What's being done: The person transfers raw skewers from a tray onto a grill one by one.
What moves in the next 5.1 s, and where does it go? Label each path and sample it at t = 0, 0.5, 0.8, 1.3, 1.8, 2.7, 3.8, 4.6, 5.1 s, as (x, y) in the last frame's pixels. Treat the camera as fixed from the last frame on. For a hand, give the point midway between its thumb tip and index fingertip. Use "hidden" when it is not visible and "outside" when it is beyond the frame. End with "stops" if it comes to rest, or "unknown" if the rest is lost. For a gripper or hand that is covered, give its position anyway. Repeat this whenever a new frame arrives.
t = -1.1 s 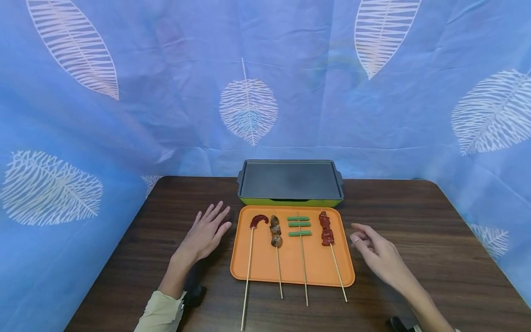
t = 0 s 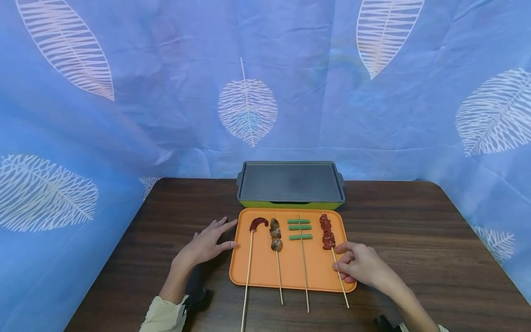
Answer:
red meat skewer: (329, 239) (328, 238) (326, 239) (319, 242) (316, 227) (294, 210) (269, 184) (257, 182) (257, 184)
right hand: (340, 260) (339, 262) (337, 263) (335, 267) (330, 255) (306, 238) (276, 210) (262, 203) (262, 204)

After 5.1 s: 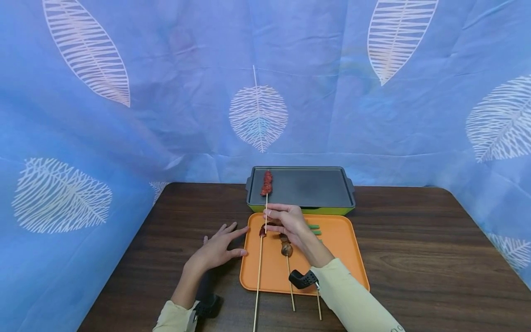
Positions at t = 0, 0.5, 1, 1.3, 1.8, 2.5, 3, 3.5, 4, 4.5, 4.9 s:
green vegetable skewer: (315, 232) (315, 232) (315, 232) (315, 232) (315, 232) (315, 232) (315, 232) (317, 239) (310, 239) (305, 232) (305, 225)
right hand: (272, 208) (272, 208) (286, 209) (299, 217) (319, 235) (322, 257) (316, 264) (315, 262) (313, 261) (312, 259) (311, 252)

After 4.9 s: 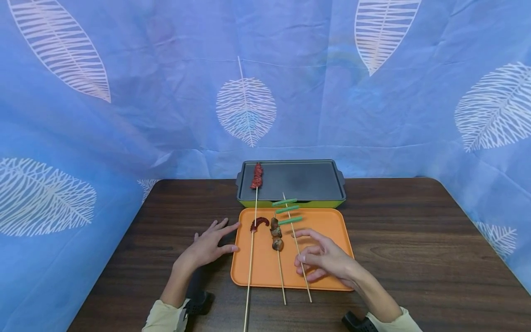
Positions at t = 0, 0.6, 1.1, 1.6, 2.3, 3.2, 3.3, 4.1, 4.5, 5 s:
green vegetable skewer: (291, 220) (289, 205) (285, 185) (285, 176) (281, 178) stops
right hand: (301, 246) (299, 233) (294, 213) (291, 205) (288, 203) (289, 203) (291, 204) (302, 233) (298, 248) (289, 262)

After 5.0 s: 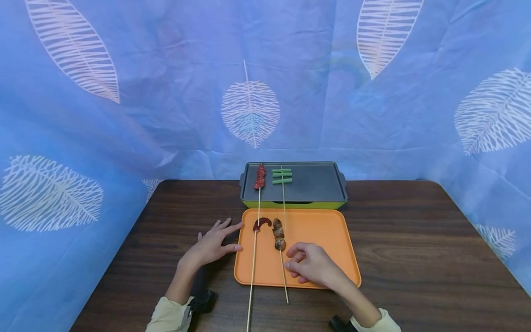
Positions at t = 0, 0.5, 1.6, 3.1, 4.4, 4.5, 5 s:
brown meat skewer: (280, 243) (280, 243) (299, 240) (328, 198) (311, 184) stops
right hand: (292, 261) (286, 266) (318, 260) (342, 224) (320, 202) stops

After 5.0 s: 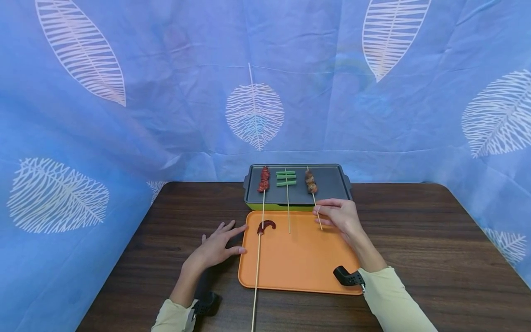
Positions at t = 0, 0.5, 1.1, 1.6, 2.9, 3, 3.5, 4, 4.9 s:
right hand: (323, 206) (323, 205) (332, 210) (326, 221) (287, 254) (285, 255) (277, 256) (272, 260) (271, 261)

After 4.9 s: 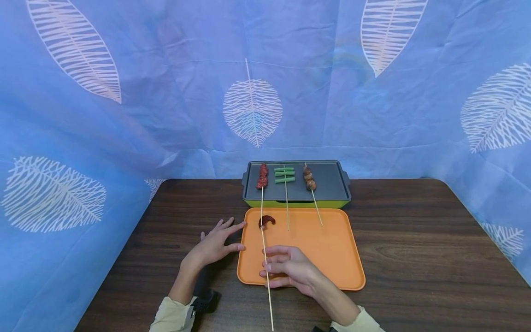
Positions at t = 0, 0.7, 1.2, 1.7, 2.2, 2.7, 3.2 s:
curved dark red tentacle skewer: (261, 226) (271, 221) (269, 208) (285, 188) (303, 175) (330, 164) (334, 167)
right hand: (269, 258) (279, 260) (281, 250) (295, 231) (312, 218) (336, 207) (346, 204)

